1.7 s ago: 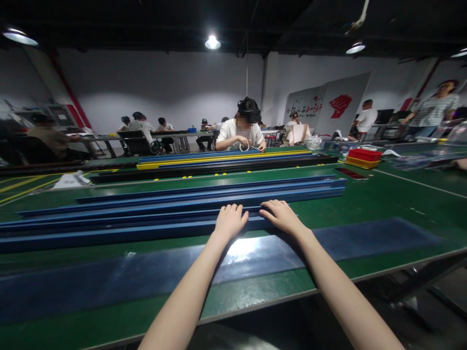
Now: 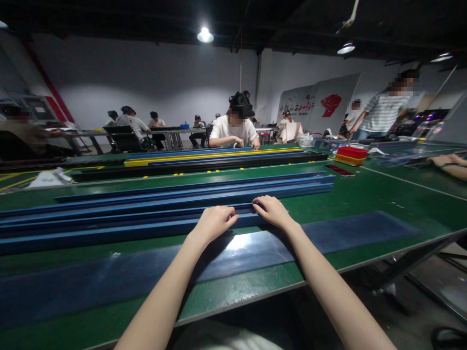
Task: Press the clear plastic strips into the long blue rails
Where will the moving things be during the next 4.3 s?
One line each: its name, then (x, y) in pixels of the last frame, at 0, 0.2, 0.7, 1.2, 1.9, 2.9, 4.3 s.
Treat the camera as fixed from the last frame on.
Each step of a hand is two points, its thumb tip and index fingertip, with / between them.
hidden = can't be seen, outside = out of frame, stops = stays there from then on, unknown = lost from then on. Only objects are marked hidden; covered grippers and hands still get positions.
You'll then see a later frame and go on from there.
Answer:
clear plastic strip: hidden (212, 257) (211, 257) (210, 257) (211, 253) (221, 219) (218, 202)
left hand: (237, 215)/(234, 220) (239, 235)/(235, 233) (232, 249)/(229, 241) (233, 243)/(228, 239) (232, 231)/(230, 233) (239, 213)/(233, 214) (238, 217)/(238, 222)
right hand: (254, 205)/(252, 205) (254, 206)/(252, 205) (254, 206)/(252, 204) (254, 206)/(252, 205) (255, 206)/(252, 205) (254, 202)/(264, 214) (279, 189)/(280, 200)

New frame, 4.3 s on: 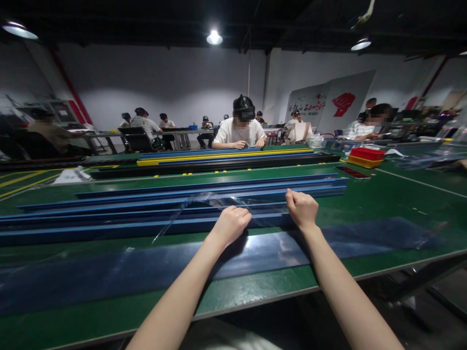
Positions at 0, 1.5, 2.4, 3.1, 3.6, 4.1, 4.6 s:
clear plastic strip: (226, 202) (218, 211) (210, 212) (201, 212) (198, 213) (194, 215) (190, 215)
left hand: (246, 218)/(246, 223) (252, 216)/(246, 210) (247, 214)/(242, 206) (248, 214)/(244, 205) stops
right hand: (288, 191)/(289, 202) (280, 200)/(280, 205) (276, 200)/(278, 208) (274, 202)/(275, 205) (272, 201)/(277, 207) (276, 199)/(280, 207) (278, 199)/(282, 206)

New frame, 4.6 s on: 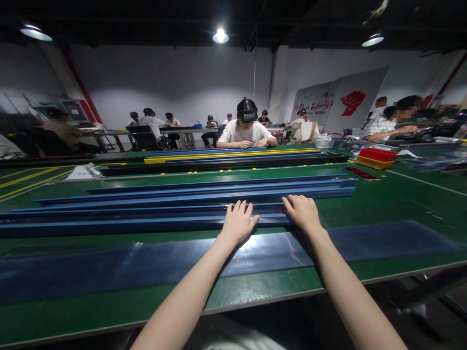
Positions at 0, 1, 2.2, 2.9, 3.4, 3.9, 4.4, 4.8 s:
clear plastic strip: (196, 213) (194, 214) (191, 215) (187, 215) (183, 215) (181, 215) (178, 216) (177, 216)
left hand: (258, 217)/(252, 205) (245, 208)/(242, 206) (253, 209)/(244, 210) (263, 219)/(258, 209) (258, 215)/(250, 211) (263, 221)/(259, 209) (257, 212)/(248, 212) (258, 214)/(250, 212)
right hand: (284, 199)/(288, 207) (276, 203)/(278, 209) (282, 199)/(284, 209) (279, 200)/(280, 208) (285, 198)/(287, 208) (279, 200)/(282, 210) stops

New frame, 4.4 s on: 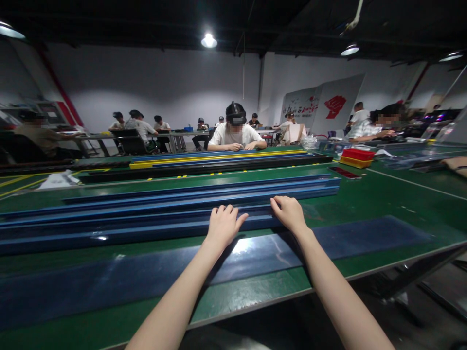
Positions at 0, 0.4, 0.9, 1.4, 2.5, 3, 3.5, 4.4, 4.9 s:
clear plastic strip: (164, 223) (162, 224) (159, 222) (157, 223) (155, 223) (154, 223) (151, 223) (157, 224) (167, 221)
left hand: (247, 215)/(238, 215) (247, 216)/(239, 215) (251, 220)/(245, 213) (245, 214)/(237, 215) (245, 216)/(238, 213) (252, 224)/(249, 213) (246, 215)/(237, 213) (250, 224)/(247, 213) (256, 224)/(254, 215)
right hand: (271, 200)/(274, 208) (268, 201)/(272, 210) (267, 202)/(270, 210) (273, 200)/(275, 209) (272, 199)/(274, 208) (261, 207)/(262, 210) (272, 200)/(273, 207) (287, 194)/(282, 199) (297, 211)/(298, 223)

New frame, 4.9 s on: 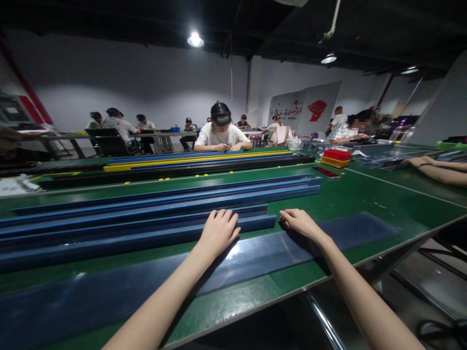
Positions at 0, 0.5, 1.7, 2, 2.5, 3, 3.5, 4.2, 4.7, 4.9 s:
left hand: (239, 227)/(237, 219) (247, 223)/(245, 217) (246, 228)/(248, 217) (245, 228)/(247, 219) (242, 228)/(240, 224) (242, 228)/(240, 225) (242, 228)/(239, 227) stops
right hand: (280, 211)/(282, 224) (274, 210)/(279, 222) (265, 203)/(271, 219) (265, 208)/(269, 218) (266, 210)/(272, 218) stops

